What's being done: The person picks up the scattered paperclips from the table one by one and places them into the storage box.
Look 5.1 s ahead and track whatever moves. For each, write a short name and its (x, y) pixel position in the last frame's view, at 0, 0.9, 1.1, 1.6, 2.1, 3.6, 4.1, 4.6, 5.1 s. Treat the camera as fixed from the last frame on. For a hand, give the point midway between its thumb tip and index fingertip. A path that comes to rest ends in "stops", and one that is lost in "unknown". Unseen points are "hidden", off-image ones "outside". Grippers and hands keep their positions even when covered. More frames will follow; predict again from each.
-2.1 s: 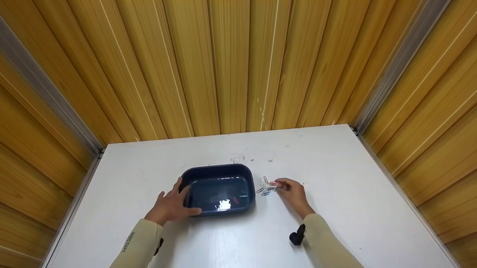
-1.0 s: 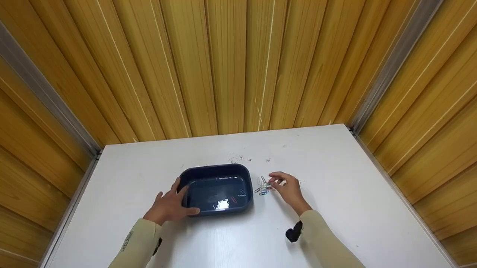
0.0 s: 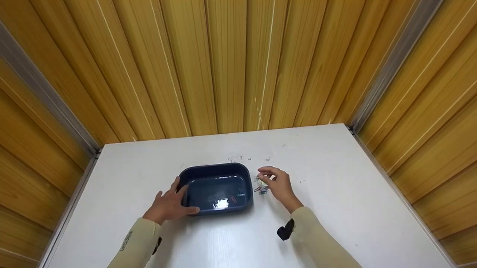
right hand: (262, 176) (245, 177) (242, 178) (241, 177) (250, 176) (273, 181) stops

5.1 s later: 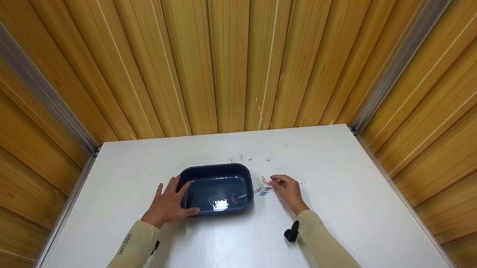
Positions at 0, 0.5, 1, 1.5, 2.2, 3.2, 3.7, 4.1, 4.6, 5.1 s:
pink paperclip: (271, 182) (271, 182) (271, 182) (271, 182) (271, 182) (272, 181) (269, 179) (265, 177) (258, 177) (249, 178)
right hand: (275, 183) (276, 183) (276, 183) (276, 183) (277, 183) (277, 182) (275, 180) (270, 178) (264, 178) (256, 178)

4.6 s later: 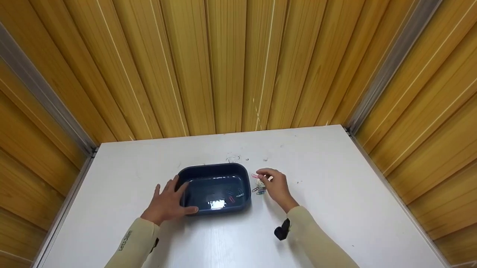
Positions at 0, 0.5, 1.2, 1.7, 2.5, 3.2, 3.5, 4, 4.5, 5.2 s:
pink paperclip: (256, 176) (246, 177) (236, 179) (229, 181) (226, 197) stops
right hand: (261, 177) (253, 177) (242, 180) (235, 181) (232, 182) (241, 177) (245, 176) (252, 175) (257, 175) (263, 177)

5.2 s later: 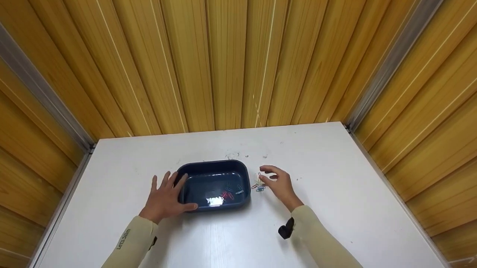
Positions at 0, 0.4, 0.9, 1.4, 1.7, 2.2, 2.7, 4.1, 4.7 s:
right hand: (263, 174) (267, 176) (269, 178) (268, 180) (267, 181) (266, 184) (265, 186) (264, 190) (262, 192)

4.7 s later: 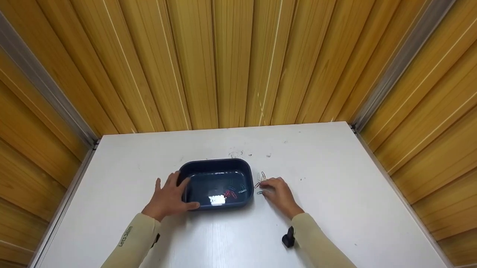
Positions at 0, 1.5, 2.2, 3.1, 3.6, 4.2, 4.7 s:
blue paperclip: (260, 192) (261, 192) (262, 189) (252, 181) (244, 183) hidden hidden
right hand: (265, 191) (268, 197) (267, 193) (258, 185) (248, 185) (254, 178) (258, 176)

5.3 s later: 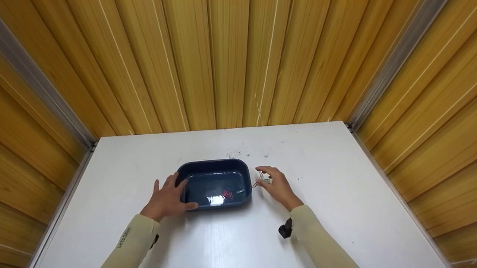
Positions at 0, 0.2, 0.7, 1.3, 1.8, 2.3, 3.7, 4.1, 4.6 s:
red paperclip: (255, 185) (255, 185) (255, 185) (255, 185) (255, 185) (255, 185) (255, 185) (255, 177) (248, 177)
right hand: (260, 177) (261, 178) (261, 179) (260, 183) (259, 187) (259, 188) (262, 190) (261, 180) (253, 180)

